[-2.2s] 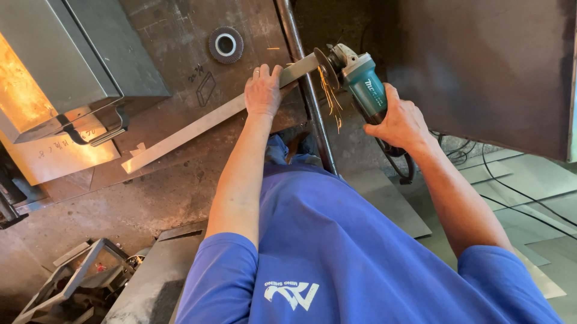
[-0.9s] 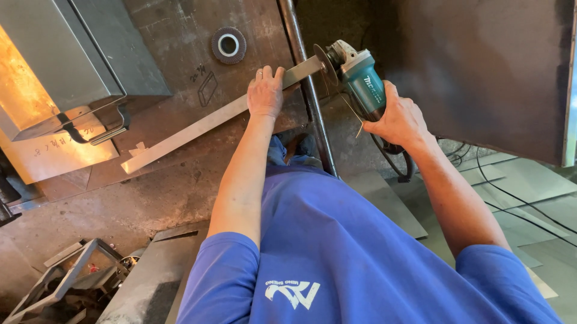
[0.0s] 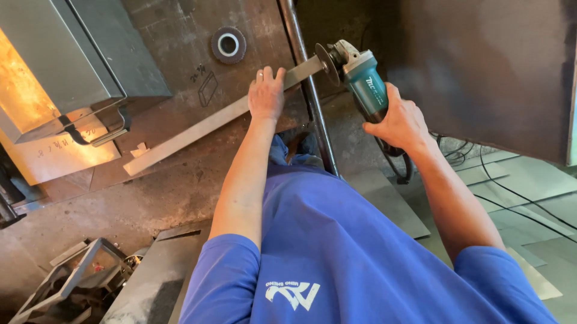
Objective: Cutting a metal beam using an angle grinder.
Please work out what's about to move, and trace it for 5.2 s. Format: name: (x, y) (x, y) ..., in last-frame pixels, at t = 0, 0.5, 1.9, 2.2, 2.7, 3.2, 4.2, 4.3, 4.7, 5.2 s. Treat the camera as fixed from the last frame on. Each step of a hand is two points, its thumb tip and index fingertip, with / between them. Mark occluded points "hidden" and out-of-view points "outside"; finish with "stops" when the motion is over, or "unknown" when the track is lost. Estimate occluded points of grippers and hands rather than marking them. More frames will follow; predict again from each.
steel U-channel beam: (225, 115) (234, 118) (232, 118) (235, 123) (248, 129) stops
teal angle grinder: (368, 92) (384, 107) (382, 105) (388, 107) (390, 104) (390, 109) stops
left hand: (278, 85)/(282, 75) (290, 94)/(296, 76) (301, 97)/(285, 66) (285, 91)/(280, 74) (292, 85)/(292, 78) (306, 101)/(305, 78) (297, 101)/(307, 78) stops
right hand: (365, 128)/(388, 84) (381, 140)/(403, 97) (377, 139)/(401, 97) (381, 141)/(406, 101) (383, 140)/(408, 100) (387, 143)/(407, 103) (387, 145)/(405, 107) stops

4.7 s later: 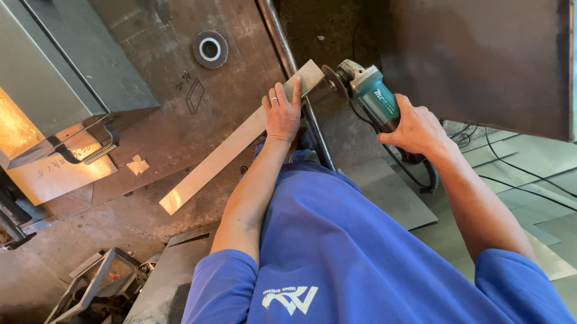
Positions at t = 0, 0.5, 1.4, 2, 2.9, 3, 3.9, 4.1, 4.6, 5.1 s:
steel U-channel beam: (242, 137) (242, 137) (243, 135) (244, 135) (251, 130) (250, 133) (256, 130) (245, 135) (215, 154) (216, 132)
teal angle grinder: (377, 103) (380, 103) (380, 103) (382, 106) (367, 113) (367, 114) (339, 114) (331, 112) (257, 80) (278, 70)
left hand: (289, 99)/(297, 76) (290, 99)/(297, 76) (290, 99)/(296, 75) (293, 101)/(298, 76) (266, 103)/(258, 78) (262, 103)/(257, 81) (272, 99)/(250, 76) (258, 98)/(237, 76) (186, 100)/(203, 95) (197, 85)/(211, 74)
right hand: (381, 137)/(397, 97) (383, 137)/(399, 98) (382, 137)/(397, 98) (383, 139)/(399, 99) (359, 145)/(374, 110) (361, 148)/(376, 107) (336, 150)/(354, 101) (325, 143)/(340, 103) (263, 92)/(265, 92) (277, 99)/(291, 82)

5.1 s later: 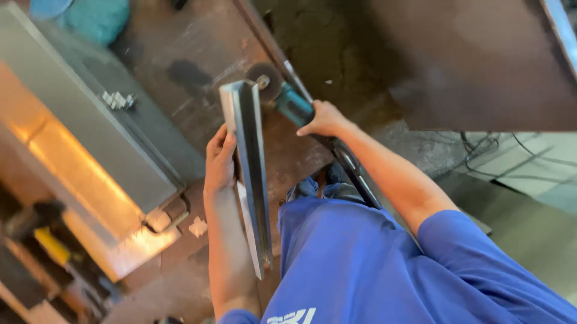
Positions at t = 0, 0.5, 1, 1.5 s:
steel U-channel beam: (251, 171) (260, 168) (264, 168) (426, 146)
teal angle grinder: (294, 106) (270, 100) (271, 99) (368, 108)
left hand: (230, 135)/(239, 124) (243, 142)/(252, 127) (241, 153)/(256, 144) (484, 110)/(476, 108)
right hand: (297, 131)/(307, 113) (273, 130)/(279, 99) (278, 133)/(286, 99) (368, 202)/(348, 179)

